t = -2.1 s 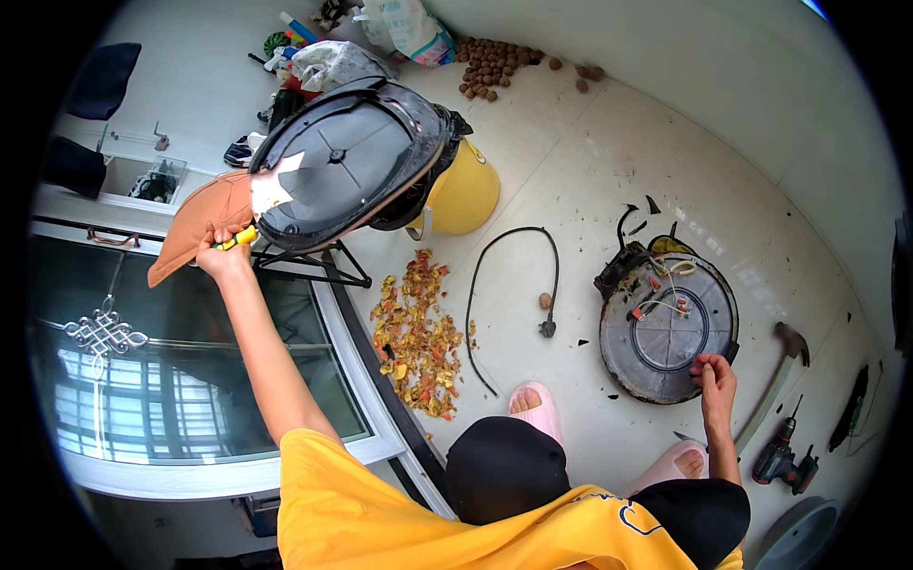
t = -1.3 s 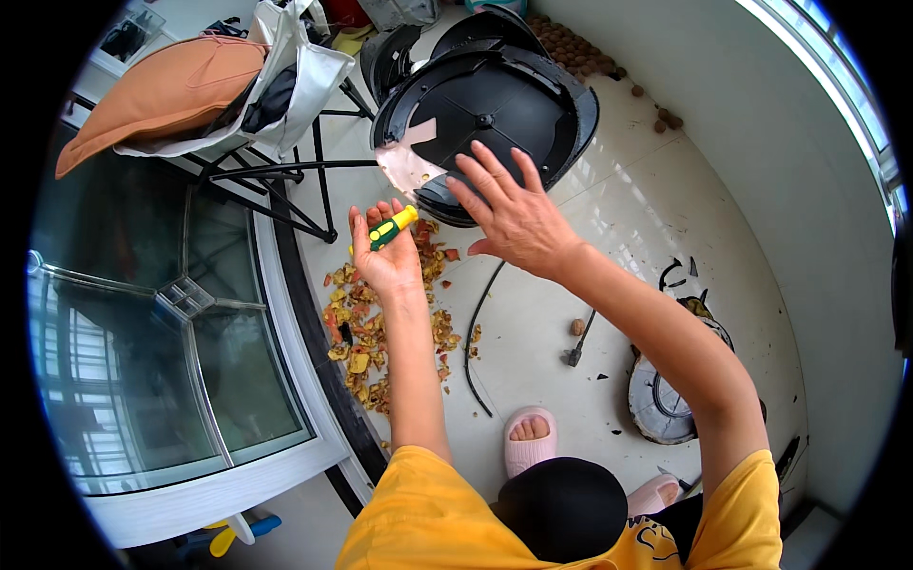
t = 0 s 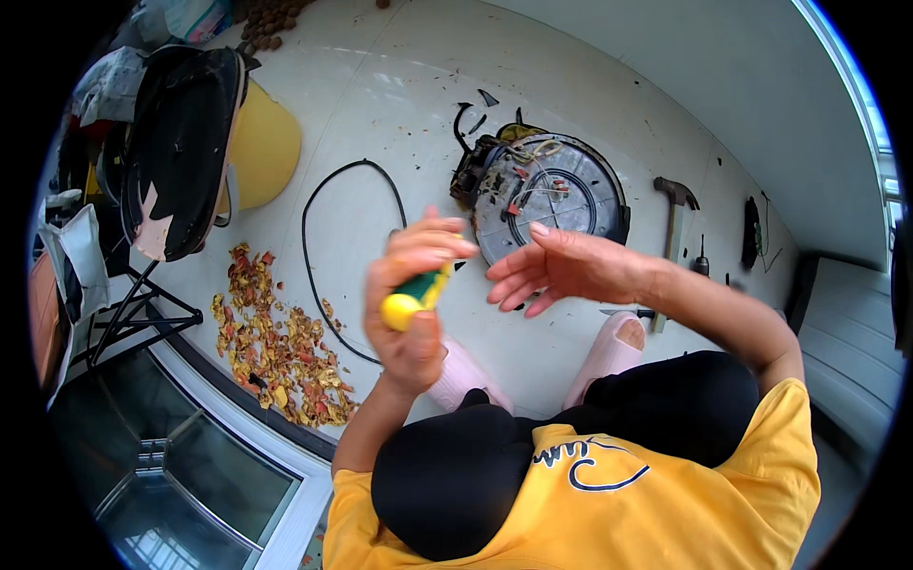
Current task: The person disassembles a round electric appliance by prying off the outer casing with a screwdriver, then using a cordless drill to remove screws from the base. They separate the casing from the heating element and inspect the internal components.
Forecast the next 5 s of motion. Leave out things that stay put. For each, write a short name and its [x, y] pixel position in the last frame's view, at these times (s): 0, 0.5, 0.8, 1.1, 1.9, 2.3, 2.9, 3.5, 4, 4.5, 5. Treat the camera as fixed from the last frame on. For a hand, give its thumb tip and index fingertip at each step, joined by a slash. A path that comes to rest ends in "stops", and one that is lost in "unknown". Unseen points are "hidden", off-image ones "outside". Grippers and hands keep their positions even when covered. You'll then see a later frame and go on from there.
yellow and green screwdriver: [425, 284] [637, 229] [638, 241] [624, 240] stops
round metal heating plate with wires: [549, 204] [549, 204] [544, 215] [541, 216] [558, 222] [546, 217] [501, 217] [498, 217] [501, 217] [498, 211] [501, 197]
red and grey cordless drill: [702, 265] [702, 265] [702, 265] [702, 265] [702, 265] [702, 265] [702, 265] [702, 265] [702, 265] [702, 265] [710, 289]
left hand: [430, 324]/[440, 249] [524, 255]/[524, 223] [474, 189]/[463, 178] [470, 186]/[465, 180] [505, 206]/[507, 201] [487, 185]/[486, 181] [494, 133]/[496, 122] [492, 265]/[521, 314] [495, 273]/[525, 310] [494, 277]/[511, 290] [496, 269]/[510, 285]
right hand: [532, 220]/[493, 282] [637, 223]/[620, 236] [630, 249]/[639, 249] [623, 249]/[631, 247] [633, 198]/[633, 178] [620, 190]/[616, 185] [576, 260]/[569, 257] [586, 238]/[594, 233] [580, 241]/[603, 222] [664, 258]/[665, 262] [692, 304]/[713, 294]

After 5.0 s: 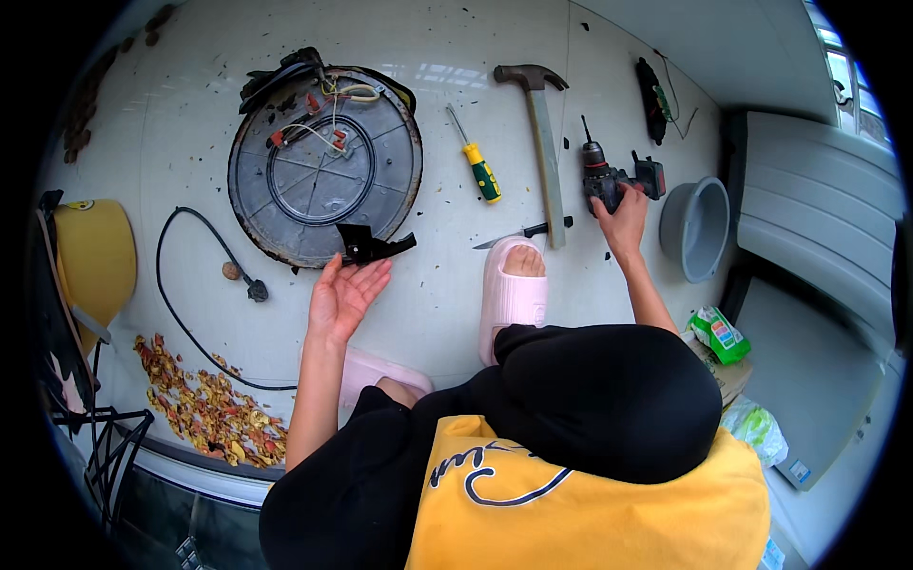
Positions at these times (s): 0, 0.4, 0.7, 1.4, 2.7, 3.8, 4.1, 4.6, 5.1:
round metal heating plate with wires: [324, 167] [321, 170] [327, 165] [350, 156] [349, 165] [349, 160] stops
red and grey cordless drill: [615, 181] [615, 183] [614, 186] [452, 278] [383, 311] [383, 216] [404, 235] [392, 249] [400, 287]
left hand: [339, 253]/[362, 263] [346, 258]/[359, 265] [348, 254]/[361, 256] [360, 235]/[390, 236] [362, 242]/[385, 240] [367, 239]/[390, 236] [363, 238]/[385, 233] stops
right hand: [600, 200]/[624, 183] [630, 208]/[623, 166] [618, 201]/[614, 166] [448, 311]/[454, 300] [368, 312]/[380, 324] [412, 189]/[390, 184] [435, 200]/[425, 201] [391, 272]/[417, 273] [389, 298]/[411, 302]

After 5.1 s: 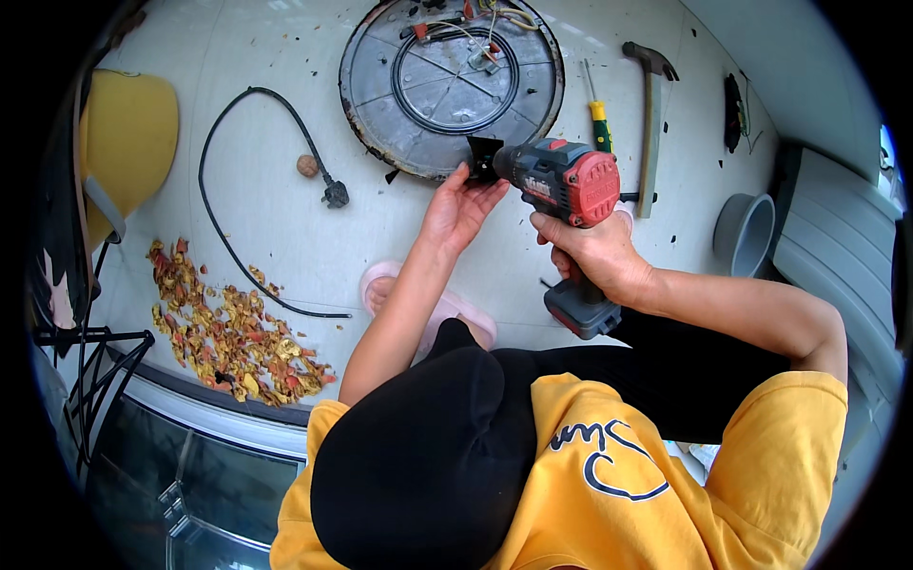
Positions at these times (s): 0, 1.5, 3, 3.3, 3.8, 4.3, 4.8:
round metal heating plate with wires: [451, 83] [432, 86] [400, 96] [392, 104] stops
red and grey cordless drill: [568, 207] [567, 134] [539, 238] [553, 246] [575, 188] [597, 149] [567, 105]
left hand: [462, 160]/[486, 161] [497, 133]/[549, 149] [476, 149]/[545, 182] [510, 132]/[559, 138] [506, 137]/[564, 137] [514, 126]/[550, 126] [496, 141]/[572, 161]
right hand: [534, 219]/[549, 230] [597, 105]/[567, 106] [558, 197]/[525, 182] [557, 245]/[505, 201] [543, 195]/[551, 136] [575, 249]/[498, 135] [526, 176]/[566, 146]

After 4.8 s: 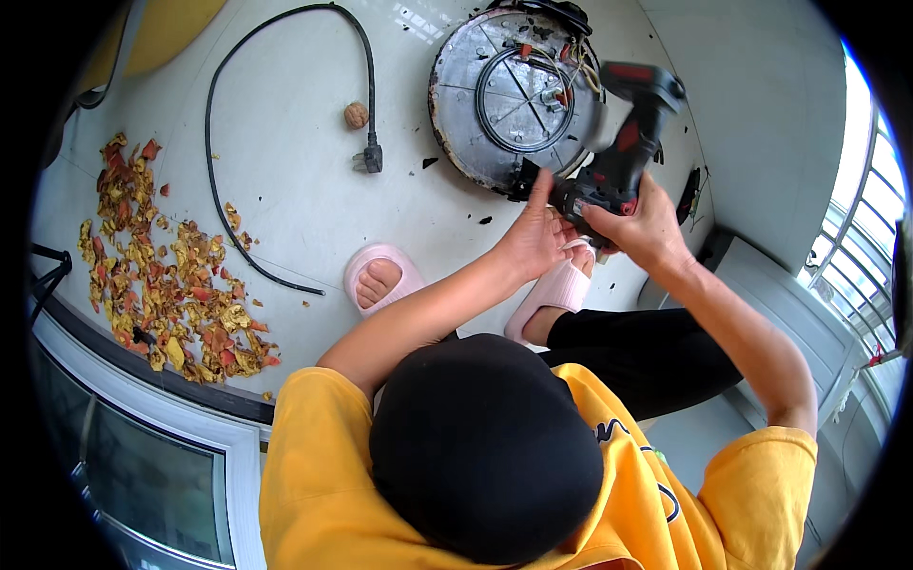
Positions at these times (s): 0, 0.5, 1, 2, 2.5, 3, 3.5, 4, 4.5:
round metal heating plate with wires: [518, 101] [518, 101] [496, 106] stops
red and grey cordless drill: [619, 167] [597, 147] [551, 244] [587, 260] [639, 194] [627, 195] [565, 280] [583, 257] [633, 199]
left hand: [543, 168]/[588, 205] [476, 189]/[486, 215] [458, 165]/[470, 196] [560, 182]/[596, 213] [566, 172]/[596, 191] [556, 183]/[589, 216] [527, 183]/[567, 226] [552, 171]/[578, 189] [561, 171]/[587, 186]
right hand: [586, 210]/[610, 197] [591, 209]/[610, 174] [604, 224]/[578, 201] [581, 243]/[613, 210] [593, 277]/[572, 232] [596, 230]/[616, 203] [589, 248]/[569, 239] [581, 224]/[600, 229] [624, 252]/[592, 199]

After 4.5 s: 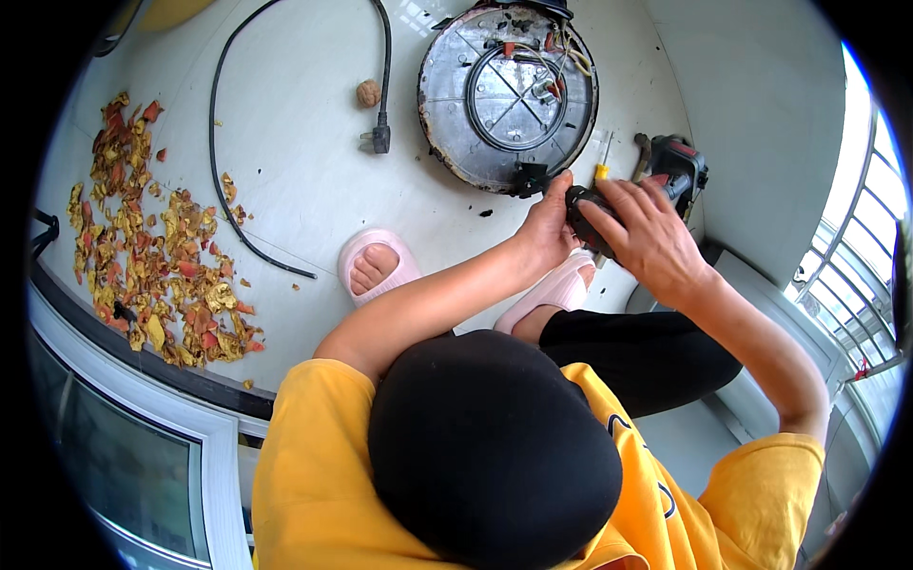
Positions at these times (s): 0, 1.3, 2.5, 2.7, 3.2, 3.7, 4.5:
red and grey cordless drill: [635, 199] [583, 257] [631, 181] [583, 176] [566, 268] [602, 214] [629, 176]
left hand: [564, 170]/[588, 186] [576, 169]/[597, 187] [561, 177]/[588, 213] [532, 162]/[583, 201] [557, 163]/[596, 190] [538, 164]/[585, 198] [564, 166]/[591, 179]
right hand: [625, 250]/[599, 195] [627, 273]/[606, 210] [602, 220]/[620, 199] [608, 227]/[610, 178] [602, 248]/[563, 235] [595, 223]/[609, 174] [631, 248]/[599, 228]

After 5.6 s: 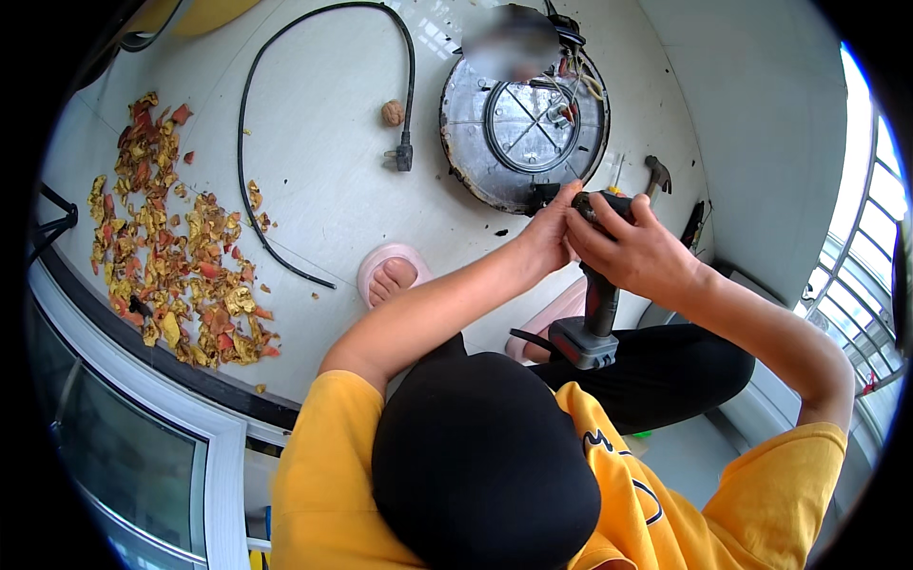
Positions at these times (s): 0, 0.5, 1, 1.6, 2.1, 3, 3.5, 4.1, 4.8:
red and grey cordless drill: [599, 266] [616, 253] [639, 183] [579, 277] [589, 277] [630, 207] [587, 217] [585, 278] [639, 186]
left hand: [579, 182]/[612, 201] [581, 191]/[600, 219] [579, 181]/[596, 195] [538, 240]/[555, 267] [573, 191]/[598, 211] [578, 188]/[595, 201] [525, 232]/[544, 252] [574, 184]/[606, 206] [585, 186]/[609, 194]
right hand: [617, 259]/[578, 235] [613, 254]/[623, 203] [634, 234]/[677, 165] [623, 262]/[592, 234] [609, 307]/[619, 203] [644, 231]/[656, 221] [618, 257]/[610, 209] [608, 293]/[588, 232] [619, 254]/[587, 238]

